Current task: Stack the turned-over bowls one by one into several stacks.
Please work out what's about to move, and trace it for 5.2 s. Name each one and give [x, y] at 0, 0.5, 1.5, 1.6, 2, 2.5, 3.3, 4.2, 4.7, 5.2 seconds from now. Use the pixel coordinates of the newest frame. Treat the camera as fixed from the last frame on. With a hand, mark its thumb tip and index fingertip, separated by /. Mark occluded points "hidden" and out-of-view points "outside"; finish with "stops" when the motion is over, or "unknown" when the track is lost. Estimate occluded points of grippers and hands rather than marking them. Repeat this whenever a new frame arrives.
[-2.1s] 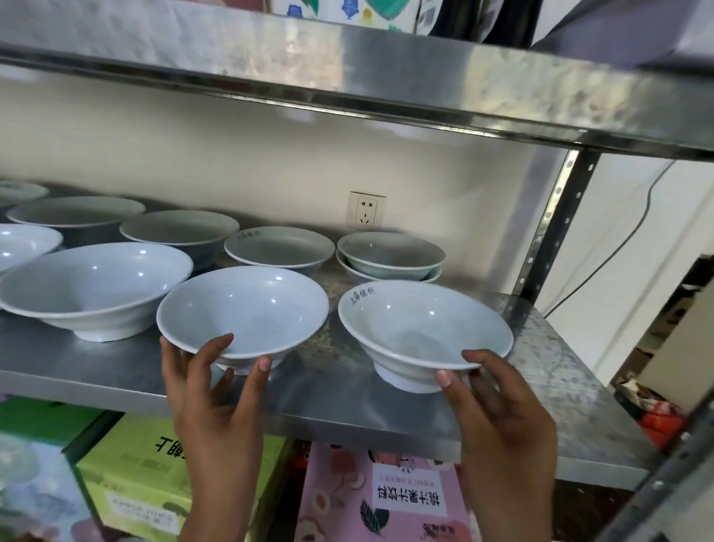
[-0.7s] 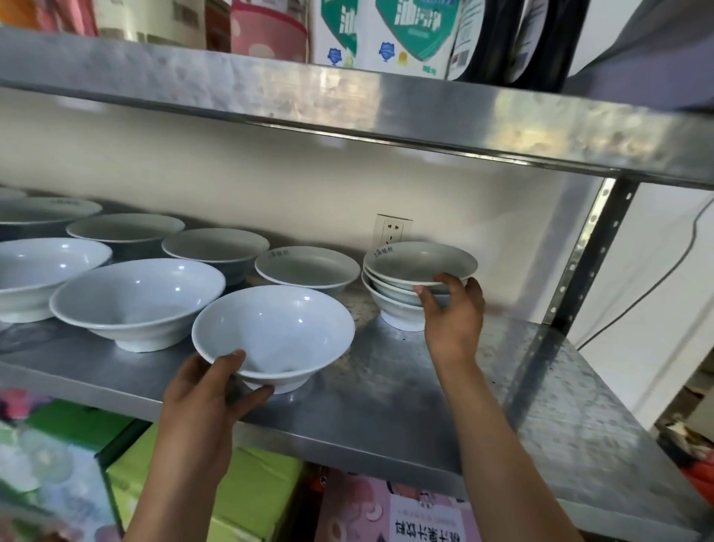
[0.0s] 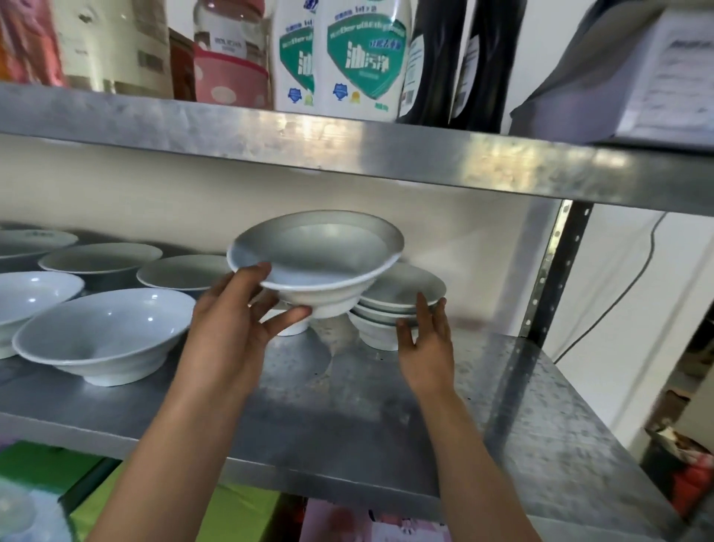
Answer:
white footed bowl: [316, 259] [392, 255] [393, 275] stops
white footed bowl: [106, 333] [106, 333] [106, 333] [106, 333] [106, 333] [106, 333] [41, 329] [92, 247] [185, 267] [171, 277]
white footed bowl: [26, 303] [26, 303] [26, 303] [26, 303] [26, 303] [26, 303] [26, 303] outside outside outside
left hand: [269, 268]/[276, 265] [367, 249]/[367, 253] [390, 281]/[350, 277] [382, 286]/[351, 281] [297, 298]/[286, 268] [42, 301]/[55, 275] outside outside outside outside
right hand: [403, 320]/[421, 291] [395, 329]/[435, 299] [388, 333]/[435, 303] [392, 332]/[438, 306] [325, 316]/[356, 272] [136, 313]/[137, 300] [75, 372]/[103, 343] [175, 287]/[200, 276] [244, 288]/[269, 286] [240, 294]/[266, 292]

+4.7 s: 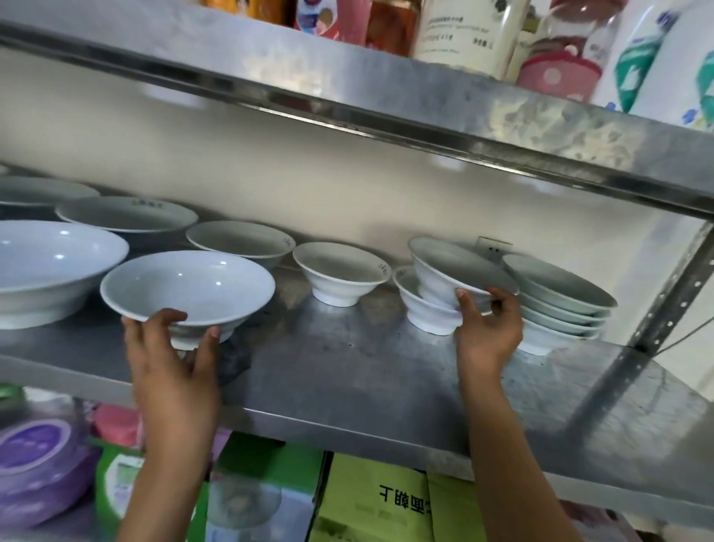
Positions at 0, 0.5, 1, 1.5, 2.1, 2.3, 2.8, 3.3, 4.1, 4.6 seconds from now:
white footed bowl: [460, 273] [452, 281] [457, 282] [445, 297] stops
white footed bowl: [187, 294] [214, 305] [344, 266] [442, 233] [460, 258] [459, 266] [449, 273] [453, 285] stops
white footed bowl: [340, 272] [340, 272] [340, 272] [340, 272] [340, 272] [340, 272] [340, 272] [340, 272] [341, 261] [351, 193]
left hand: [213, 330]/[186, 316] [227, 341]/[207, 325] [337, 302]/[320, 286] [448, 252]/[430, 239] [462, 267]/[451, 256] [461, 269]/[449, 259] [451, 283]/[436, 271] [381, 279]/[363, 257] [365, 271]/[336, 265] [380, 226]/[347, 221]
right hand: [461, 291]/[482, 291] [451, 296]/[472, 295] [448, 300]/[467, 297] [443, 307]/[460, 296] [458, 313]/[495, 296] [461, 315]/[502, 298] [470, 330]/[504, 308] [448, 351]/[476, 341] [444, 351]/[463, 345] [442, 348]/[460, 344]

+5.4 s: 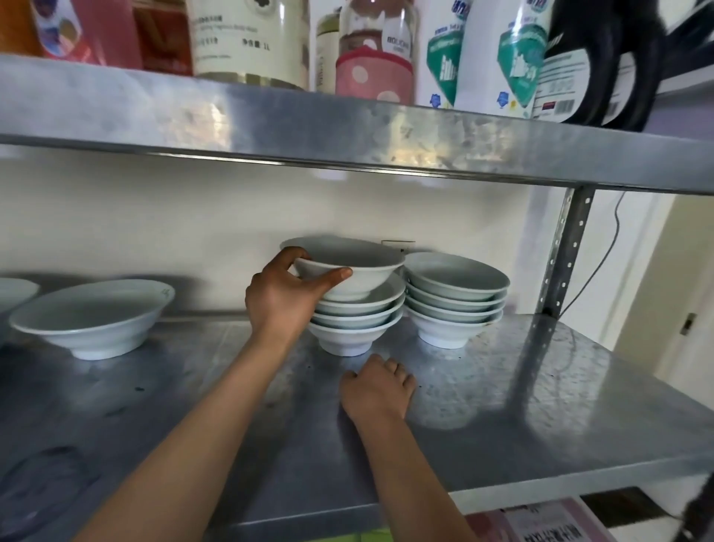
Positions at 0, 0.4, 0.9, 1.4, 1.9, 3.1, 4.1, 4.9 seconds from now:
white footed bowl: hidden hidden outside outside outside outside [80, 289] [87, 291]
left hand: [345, 263]/[310, 259] [347, 294]/[315, 277] [268, 385]/[251, 359] [125, 479]/[135, 463] outside outside outside outside
right hand: [353, 372]/[373, 363] [355, 372]/[372, 360] [340, 388]/[354, 365] [185, 432]/[188, 408] outside outside [16, 320]/[52, 317] [21, 343]/[67, 298]

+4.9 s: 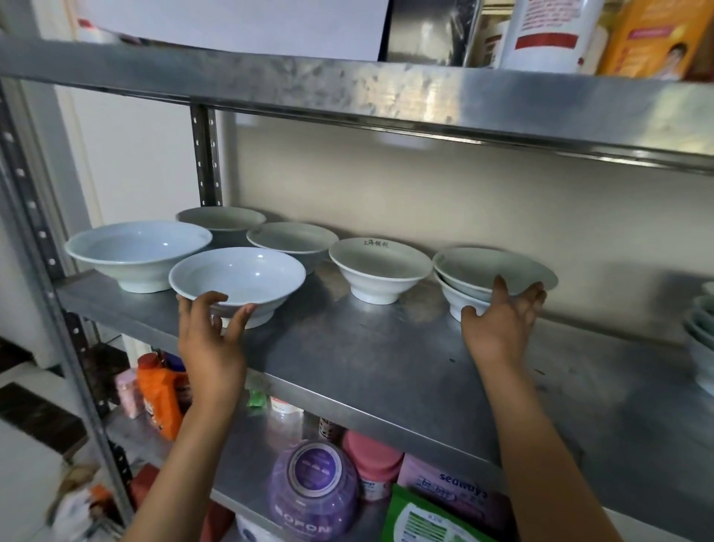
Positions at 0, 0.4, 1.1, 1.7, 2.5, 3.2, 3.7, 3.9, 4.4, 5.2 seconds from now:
white footed bowl: [238, 284] [266, 252] [378, 231] [389, 241] [381, 255] [383, 254] [367, 234] [376, 212] [463, 214] [483, 257]
white footed bowl: [379, 268] [379, 268] [379, 268] [379, 268] [379, 268] [381, 286] [365, 264] [375, 244] [460, 247] [477, 287]
left hand: [249, 303]/[229, 297] [273, 279]/[254, 271] [383, 242]/[366, 237] [393, 246]/[375, 241] [377, 273]/[356, 256] [378, 275]/[375, 268] [360, 254]/[355, 254] [368, 235]/[367, 236] [447, 232]/[439, 238] [454, 262]/[449, 262]
right hand: [470, 307]/[500, 279] [472, 309]/[504, 283] [481, 315]/[508, 287] [469, 315]/[481, 290] [466, 317]/[469, 300] [451, 330]/[445, 333] [446, 336]/[450, 338] [447, 334]/[450, 334] [450, 337]/[451, 339] [462, 338]/[457, 347]

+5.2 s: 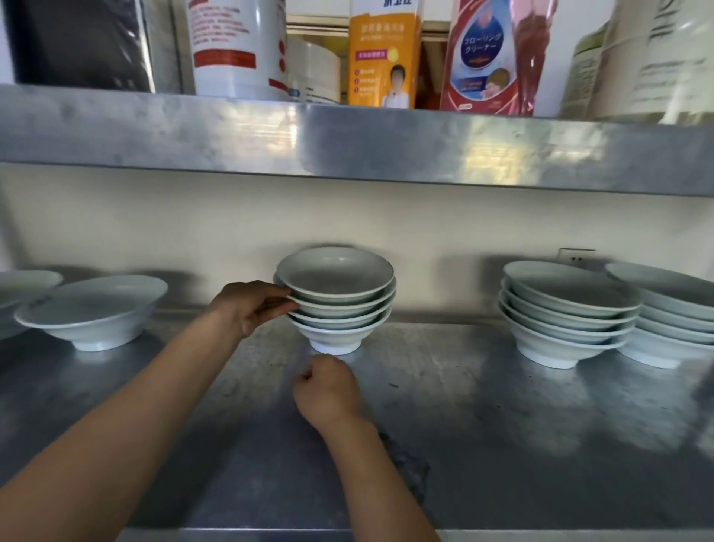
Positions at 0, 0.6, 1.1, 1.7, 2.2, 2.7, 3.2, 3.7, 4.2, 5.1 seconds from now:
white footed bowl: [94, 311] [94, 311] [94, 311] [94, 311] [67, 310] [56, 307] [12, 250] outside outside outside
left hand: [290, 294]/[288, 292] [237, 319]/[239, 315] outside outside outside outside outside outside outside outside
right hand: [309, 376]/[305, 388] [308, 367]/[307, 381] [86, 382]/[76, 367] outside [52, 327]/[75, 305] [75, 298]/[87, 295] [40, 245]/[55, 239] outside outside [40, 343]/[73, 343]

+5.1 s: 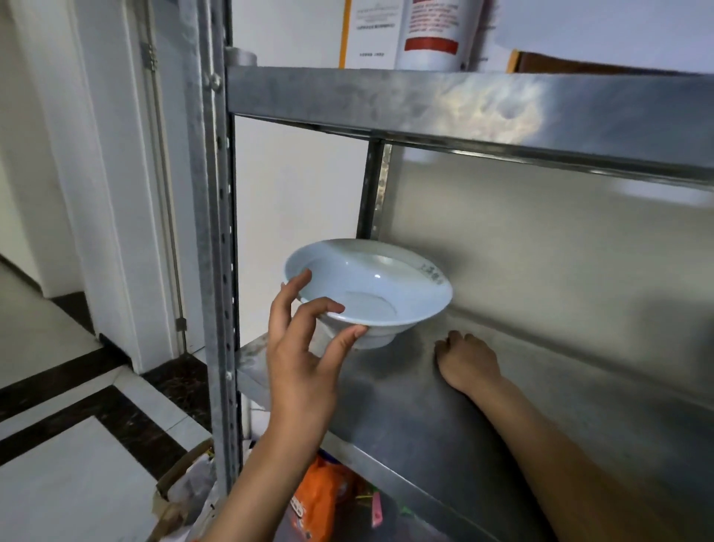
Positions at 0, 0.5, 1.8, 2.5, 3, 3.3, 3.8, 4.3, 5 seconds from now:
white footed bowl: outside outside outside outside outside outside outside outside [596, 363]
white footed bowl: outside outside outside outside outside outside outside outside [613, 308]
white footed bowl: outside outside outside outside outside outside outside outside [602, 348]
white footed bowl: outside outside outside outside outside outside outside outside [586, 381]
white footed bowl: [367, 288] [396, 223] [396, 254] [393, 252] stops
left hand: [360, 326]/[344, 310] [396, 242]/[382, 235] [393, 271]/[375, 276] [396, 265]/[370, 269] [443, 272]/[434, 256] [580, 324]/[572, 309] outside outside [559, 288]/[559, 276]
right hand: [442, 339]/[451, 343] [443, 341]/[453, 336] [446, 248]/[460, 236] [439, 264]/[440, 266] [482, 275]/[493, 258] [664, 314]/[667, 300] outside outside [692, 332]/[684, 310]

